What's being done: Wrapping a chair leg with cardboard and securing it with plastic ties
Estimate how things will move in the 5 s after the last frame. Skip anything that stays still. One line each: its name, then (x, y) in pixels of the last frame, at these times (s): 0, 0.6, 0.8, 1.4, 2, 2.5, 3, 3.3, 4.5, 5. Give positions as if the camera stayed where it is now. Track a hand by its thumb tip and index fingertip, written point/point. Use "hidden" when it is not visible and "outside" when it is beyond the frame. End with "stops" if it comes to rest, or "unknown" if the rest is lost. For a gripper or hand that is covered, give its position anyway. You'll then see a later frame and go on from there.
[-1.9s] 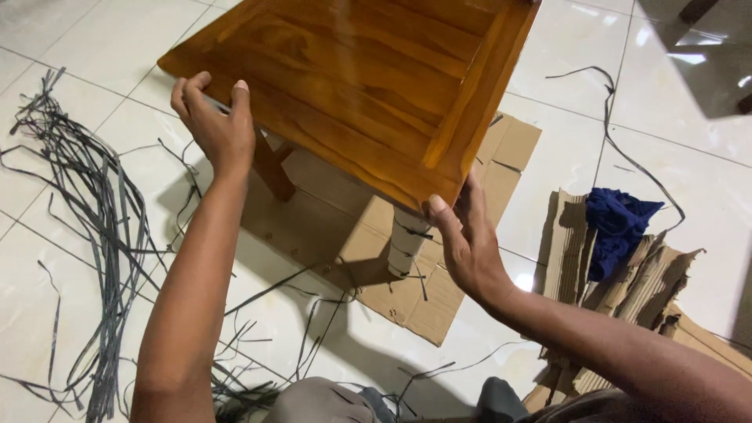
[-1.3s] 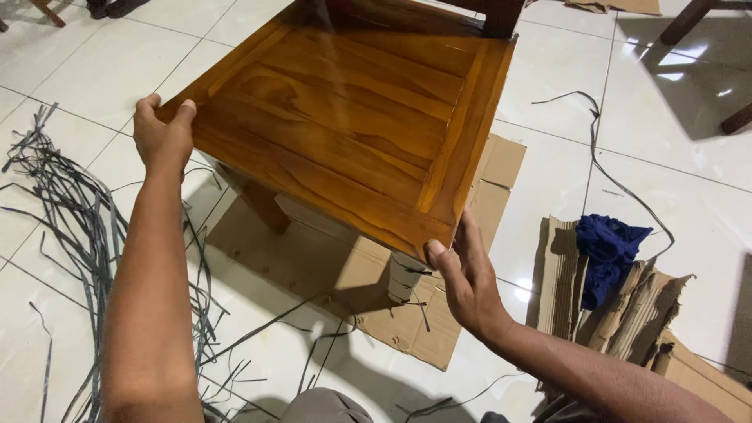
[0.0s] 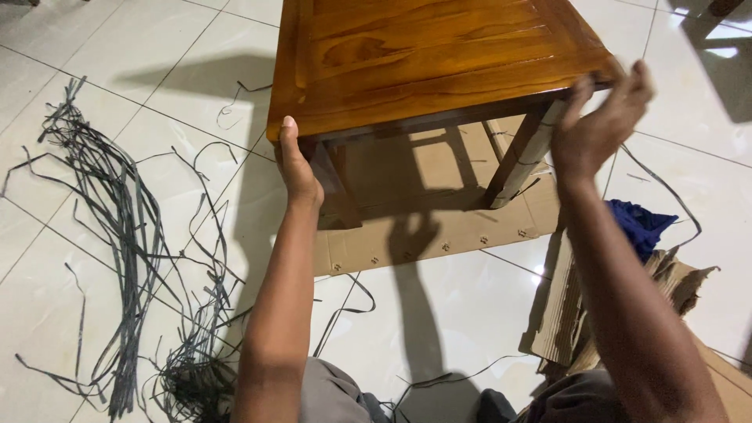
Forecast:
varnished wooden chair: (423, 53) (428, 53) (433, 59) (426, 85) (449, 85) (451, 80) (438, 78) stops
flat cardboard sheet: (423, 194) (425, 195) (411, 189) (413, 208) (424, 205) (420, 211) stops
corrugated cardboard strip: (555, 296) (555, 296) (555, 296) (555, 296) (555, 296) (555, 296) (555, 296) (555, 296) (585, 274) (524, 299)
left hand: (287, 125)/(296, 114) (304, 138)/(318, 132) (332, 153)/(341, 149) (419, 225)/(360, 216) (461, 240)/(408, 209) (445, 233)/(426, 214) (456, 289)/(456, 284) (491, 293)/(492, 286) (472, 304)/(473, 299) (502, 305)/(508, 286)
right hand: (587, 79)/(620, 62) (468, 124)/(524, 80) (505, 119)/(541, 66) (559, 87)/(572, 45) (533, 134)/(570, 105) (556, 116)/(585, 91) (575, 184)/(573, 187) (609, 220)/(608, 215) (557, 322)/(570, 321) (510, 345)/(499, 336)

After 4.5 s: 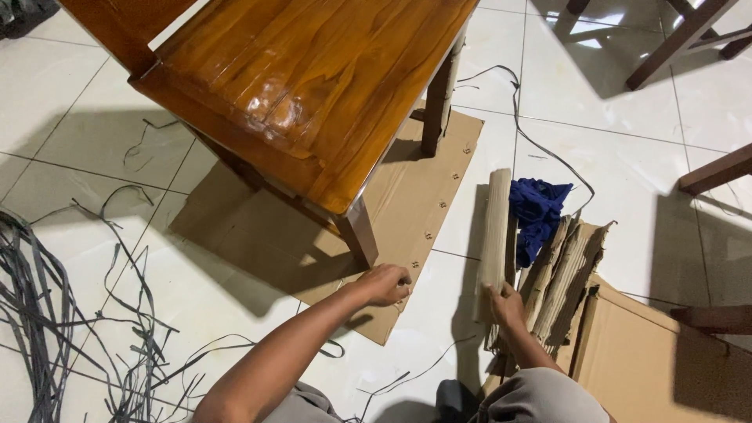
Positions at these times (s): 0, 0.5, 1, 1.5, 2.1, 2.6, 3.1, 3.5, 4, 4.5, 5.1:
corrugated cardboard strip: (496, 241) (447, 275) (400, 265) (355, 239) (340, 237) (342, 229) (350, 219) (354, 223) (358, 229) stops
left hand: (405, 290)/(407, 286) (422, 283)/(424, 265) (397, 271)/(394, 257) (364, 244)/(354, 261) (344, 223)/(337, 207) (381, 217)/(378, 233) (386, 214)/(378, 212) (394, 231)/(386, 218) (377, 250)/(360, 240) (367, 240)/(355, 259) (302, 291)/(297, 283)
right hand: (486, 289)/(499, 286) (447, 321)/(438, 315) (424, 295)/(425, 269) (376, 246)/(383, 201) (356, 232)/(381, 217) (362, 237)/(373, 219) (358, 235)/(374, 218) (357, 245)/(375, 227) (370, 248)/(383, 234) (372, 252)/(383, 236) (384, 319)/(405, 306)

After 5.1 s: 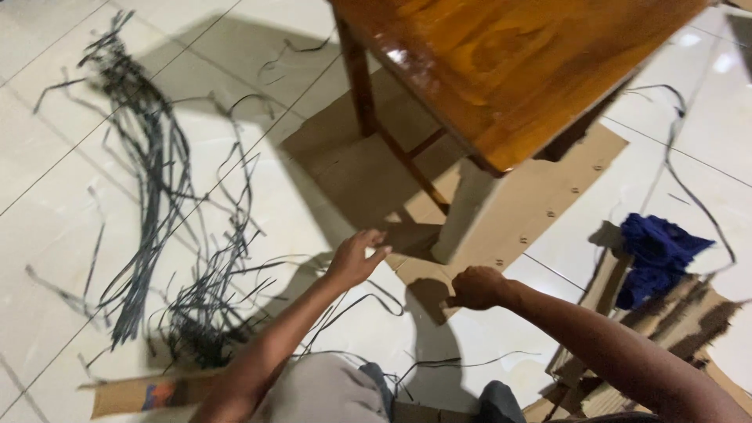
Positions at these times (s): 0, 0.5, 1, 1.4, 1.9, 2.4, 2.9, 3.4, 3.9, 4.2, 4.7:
short black plastic tie: hidden hidden hidden hidden (313, 268) (330, 276) (335, 265) (403, 230) (480, 247) (528, 238) (505, 198)
left hand: (385, 249)/(381, 240) (308, 304)/(303, 295) (255, 311)/(244, 301) (264, 301)/(266, 297) (298, 283)/(291, 274) (332, 293)/(330, 286) (335, 300)/(333, 293) (351, 283)/(352, 280) (460, 245)/(433, 207) (491, 222)/(455, 204) (491, 192)/(463, 203)
right hand: (449, 305)/(471, 301) (396, 310)/(403, 301) (376, 314)/(379, 304) (384, 312)/(393, 303) (336, 269)/(335, 269) (322, 269)/(329, 274) (338, 247)/(338, 247) (409, 230)/(407, 227) (481, 253)/(479, 248) (514, 216)/(508, 209) (492, 201)/(493, 185)

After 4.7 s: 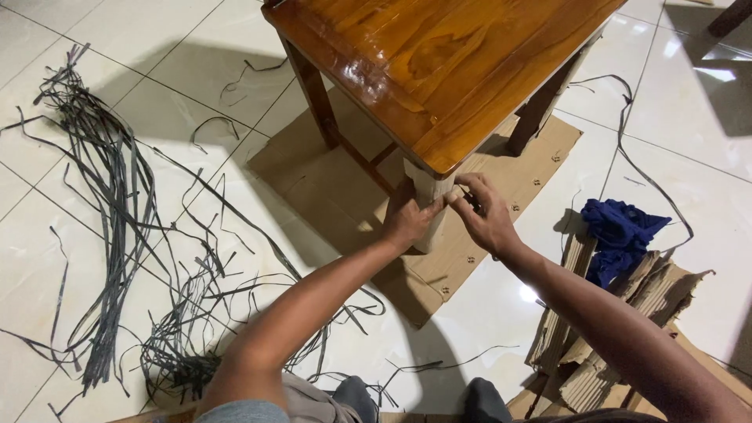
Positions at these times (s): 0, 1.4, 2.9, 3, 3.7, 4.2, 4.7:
short black plastic tie: (461, 195) (450, 196) (426, 204) (426, 205) (424, 206) (424, 202) (432, 200)
left hand: (448, 191)/(424, 204) (445, 213)/(425, 153) (435, 215)/(422, 162) (433, 215)/(422, 162) (418, 187)/(413, 186) (414, 178)/(410, 186) (417, 198)/(415, 206)
right hand: (448, 199)/(450, 184) (428, 199)/(441, 178) (419, 206)/(442, 185) (420, 206)/(437, 179) (428, 208)/(441, 182) (424, 205)/(441, 182) (430, 201)/(460, 187)

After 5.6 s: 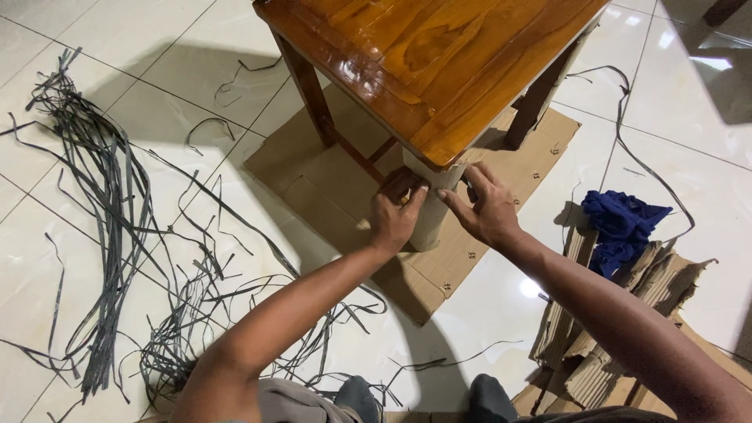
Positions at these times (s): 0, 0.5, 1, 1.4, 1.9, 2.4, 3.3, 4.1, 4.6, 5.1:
short black plastic tie: (432, 190) (432, 189) (435, 193) (435, 200) (437, 211) (434, 209) (442, 199) (444, 201) (440, 205) (439, 195)
left hand: (425, 188)/(421, 190) (423, 196)/(421, 202) (422, 199)/(424, 208) (435, 198)/(440, 211) (445, 209)/(443, 212) (440, 219)/(441, 214) (437, 207)/(436, 199) (437, 211)/(436, 207) (440, 209)/(438, 214) (434, 207)/(435, 209)
right hand: (438, 192)/(458, 186) (441, 188)/(456, 179) (439, 190)/(447, 188) (441, 206)/(441, 201) (431, 234)/(432, 237) (437, 195)/(443, 194) (450, 206)/(457, 211) (459, 218)/(462, 221) (448, 222)/(453, 209) (448, 211)/(444, 196)

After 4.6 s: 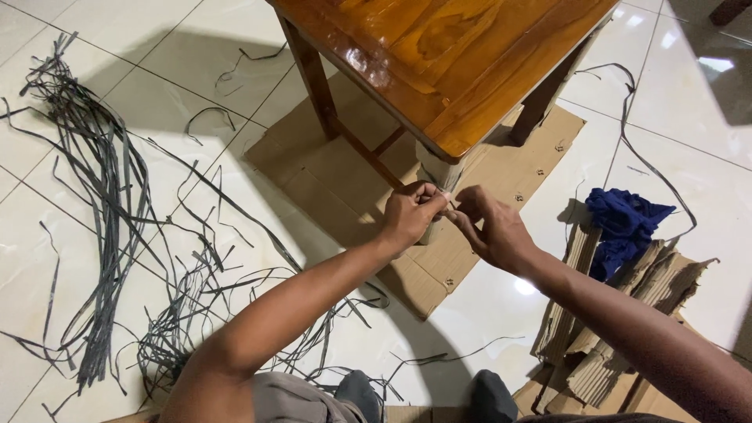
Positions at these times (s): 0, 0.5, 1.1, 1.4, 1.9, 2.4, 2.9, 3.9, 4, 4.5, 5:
short black plastic tie: (447, 197) (446, 187) (445, 184) (448, 186) (445, 187) (447, 191) (441, 192) (449, 183) stops
left hand: (447, 201)/(444, 206) (441, 199)/(442, 201) (431, 196)/(438, 182) (433, 192)/(435, 184) (433, 194)/(434, 186) (441, 199)/(441, 194) (433, 200)/(428, 202) (440, 190)/(441, 197) (442, 191)/(440, 199) (431, 193)/(431, 196) (430, 188)/(432, 185)
right hand: (455, 215)/(460, 201) (455, 203)/(451, 188) (459, 192)/(457, 189) (457, 189)/(463, 185) (452, 196)/(453, 194) (452, 197)/(453, 195) (455, 200)/(454, 192) (469, 193)/(463, 187) (471, 192)/(462, 190) (468, 183)/(458, 183) (466, 192)/(458, 180)

